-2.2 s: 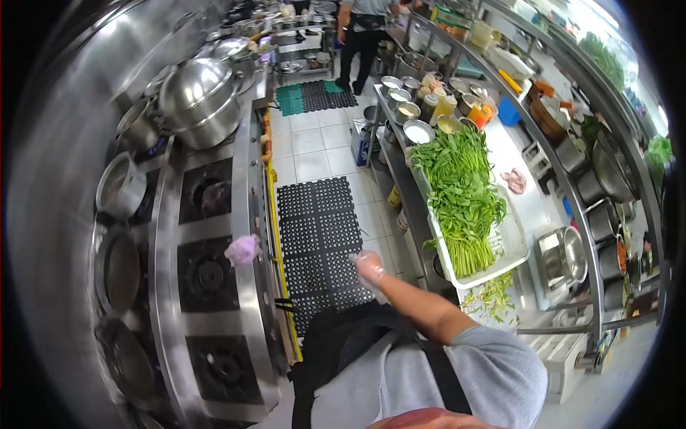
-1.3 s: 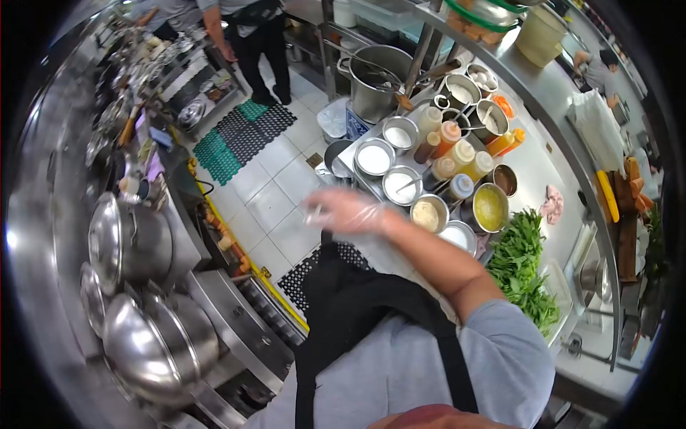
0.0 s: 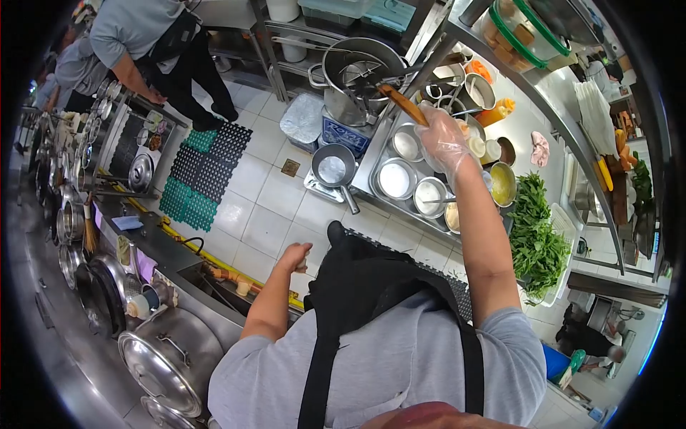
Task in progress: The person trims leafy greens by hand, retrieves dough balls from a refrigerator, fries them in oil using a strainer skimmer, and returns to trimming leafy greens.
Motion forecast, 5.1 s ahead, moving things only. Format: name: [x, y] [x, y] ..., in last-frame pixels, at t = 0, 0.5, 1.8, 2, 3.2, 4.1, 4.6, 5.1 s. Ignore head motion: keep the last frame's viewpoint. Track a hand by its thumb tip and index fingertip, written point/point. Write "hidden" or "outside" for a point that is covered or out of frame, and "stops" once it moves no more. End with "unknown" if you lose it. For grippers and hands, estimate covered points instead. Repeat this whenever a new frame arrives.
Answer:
wire skimmer with wooden handle: [383, 88] [391, 94] [397, 98] [404, 96] [519, 364] outside outside outside
handful of pale dough balls: hidden [321, 215] [338, 114] [328, 123] [533, 304] outside outside outside
long metal tongs: [362, 91] [352, 111] hidden hidden hidden hidden hidden hidden
left hand: [311, 244]/[307, 250] [316, 196]/[325, 202] [326, 93]/[350, 98] [316, 102]/[336, 107] [550, 351]/[560, 349] [545, 355]/[546, 355] [518, 319]/[519, 317] [523, 341]/[522, 338]
right hand: [420, 125]/[423, 117] [431, 152]/[433, 125] [424, 186]/[434, 156] [429, 193]/[446, 164] [493, 410]/[490, 399] outside outside outside

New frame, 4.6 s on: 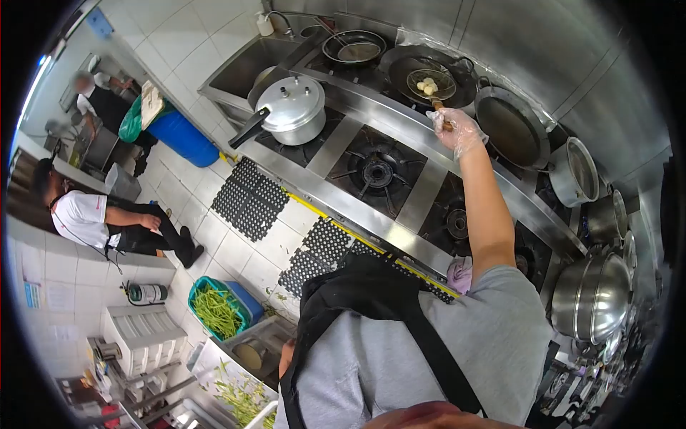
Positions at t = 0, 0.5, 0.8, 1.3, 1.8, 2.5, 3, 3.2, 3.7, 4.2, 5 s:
black gas valve lever: [389, 259] [389, 259] [389, 259] [389, 259] [382, 246] [382, 243] [372, 249] [363, 255] hidden hidden hidden
left hand: [302, 339]/[296, 336] [281, 296]/[281, 296] [277, 280]/[276, 280] [259, 306]/[258, 302] [246, 293]/[245, 293] [252, 291]/[250, 290] [252, 292]/[250, 292] [255, 293]/[252, 291] [275, 241]/[281, 248] [241, 295]/[252, 302] [286, 426]/outside
right hand: [440, 108]/[431, 112] [437, 105]/[434, 107] [432, 133]/[410, 137] [368, 264]/[374, 271] [371, 244]/[374, 237] [371, 237]/[382, 242] [352, 254]/[367, 252] [334, 258]/[340, 269] [225, 202]/[245, 187] [179, 296]/[178, 294] outside

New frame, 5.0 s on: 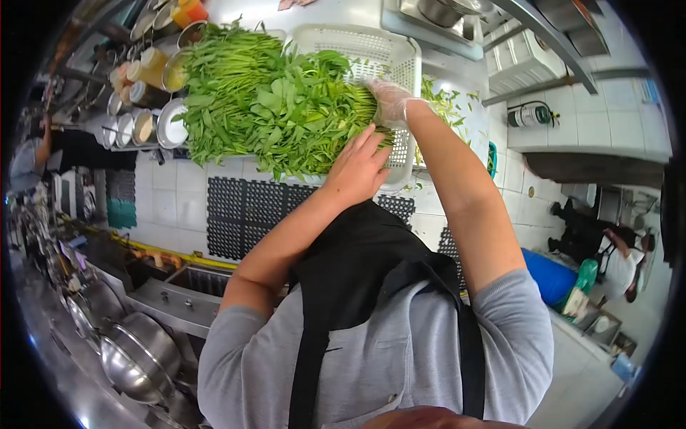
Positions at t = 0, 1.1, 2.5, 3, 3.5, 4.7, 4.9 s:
large bunch of leafy greens: [327, 94] [332, 90] [353, 82] [453, 54] [540, 95] [498, 115] [500, 117]
left hand: [386, 171]/[387, 148] [401, 117]/[391, 101] [387, 101]/[368, 87] [379, 112]/[364, 92] [394, 100]/[382, 85] [451, 134]/[448, 132] [448, 134]/[447, 133]
right hand: [375, 107]/[366, 82] [385, 82]/[380, 80] [384, 82]/[387, 71] [500, 60]/[491, 51] [538, 134]/[535, 115] [461, 130]/[453, 133] [461, 132]/[455, 134]

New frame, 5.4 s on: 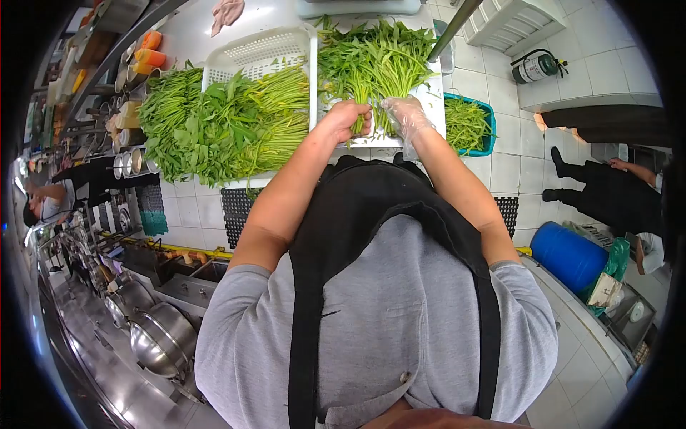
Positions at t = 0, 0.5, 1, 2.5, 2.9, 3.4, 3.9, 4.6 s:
large bunch of leafy greens: [388, 73] [390, 68] [402, 59] [394, 93] stops
small bundle of green stalks: [356, 86] [355, 83] [351, 69] [344, 46] [380, 51] [382, 52] [380, 38] [376, 50]
left hand: [369, 106]/[370, 110] [364, 109]/[357, 109] [356, 94]/[346, 98] [338, 79]/[340, 75] [366, 81]/[365, 90] [363, 78]/[363, 80] [357, 69]/[350, 66] [347, 67]/[343, 79]
right hand: [383, 102]/[385, 103] [391, 113]/[390, 93] [384, 132]/[372, 113] [474, 105]/[488, 97] [393, 90]/[393, 60] [375, 102]/[387, 43] [404, 64]/[445, 4] [417, 40]/[414, 30]

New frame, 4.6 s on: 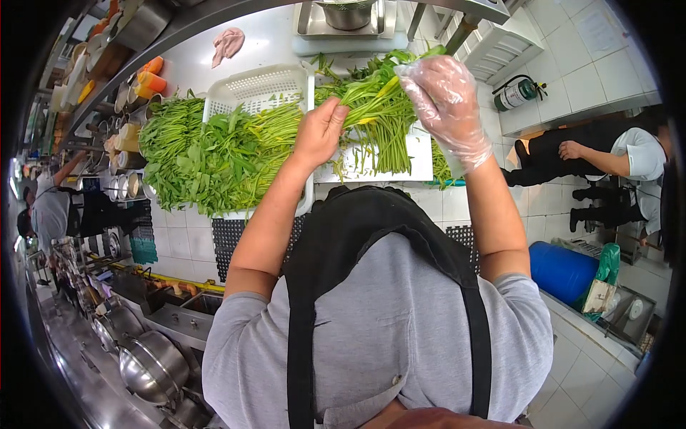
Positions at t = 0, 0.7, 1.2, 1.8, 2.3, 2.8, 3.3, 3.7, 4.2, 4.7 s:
small bundle of green stalks: [373, 91] [362, 113] [363, 79] [369, 85] [356, 88] [346, 86] [364, 90] [368, 102] [352, 91] [367, 99]
left hand: [346, 107]/[341, 118] [352, 126]/[342, 120] [346, 105]/[350, 119] [352, 114]/[352, 105] [330, 114]/[328, 123] [333, 121]/[329, 122] [342, 132]/[338, 123] [345, 136]/[346, 125] [326, 117]/[331, 115] [341, 121]/[347, 112]
right hand: [409, 83]/[407, 74] [384, 112]/[370, 101] [408, 77]/[412, 93] [407, 108]/[399, 93] [456, 86]/[450, 76] [439, 95]/[436, 89] [411, 117]/[402, 107] [395, 135]/[386, 127] [463, 89]/[457, 83] [411, 117]/[404, 109]

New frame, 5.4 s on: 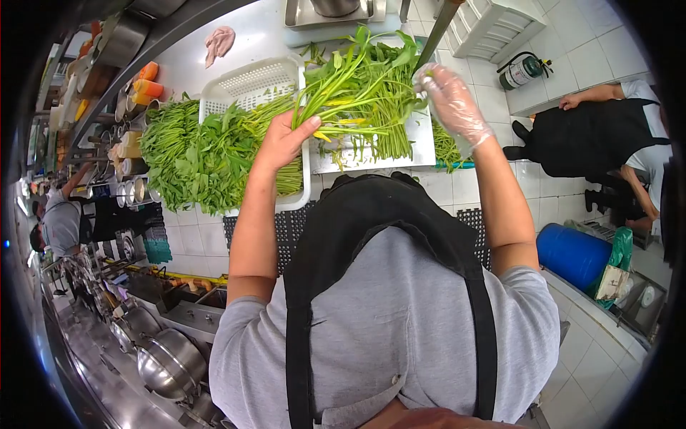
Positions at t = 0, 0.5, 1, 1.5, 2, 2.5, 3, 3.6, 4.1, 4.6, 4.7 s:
small bundle of green stalks: [341, 91] [352, 98] [345, 98] [354, 105] [352, 105] [358, 105] [360, 105] [379, 78] [495, 113] [468, 127] [468, 127]
handful of plucked green leaves: [422, 90] [430, 86] [438, 82] [437, 87] [437, 92] [436, 96] [424, 103] [506, 124] [557, 190] [519, 171] [508, 176]
left hand: [317, 119]/[323, 113] [330, 122]/[338, 112] [326, 124]/[335, 123] [334, 125]/[336, 127] [331, 123]/[337, 125] [335, 125]/[332, 123] [328, 121]/[331, 116] [365, 107]/[366, 102] [480, 117]/[473, 100] [386, 118]/[380, 127] [417, 162]/[410, 171]
right hand: [422, 81]/[419, 77] [402, 115]/[388, 101] [439, 70]/[434, 65] [410, 96]/[396, 83] [399, 109]/[387, 95] [429, 70]/[423, 71] [426, 95]/[420, 81] [522, 99]/[514, 93] [583, 180]/[577, 173] [525, 140]/[524, 142] [516, 145]/[515, 147]

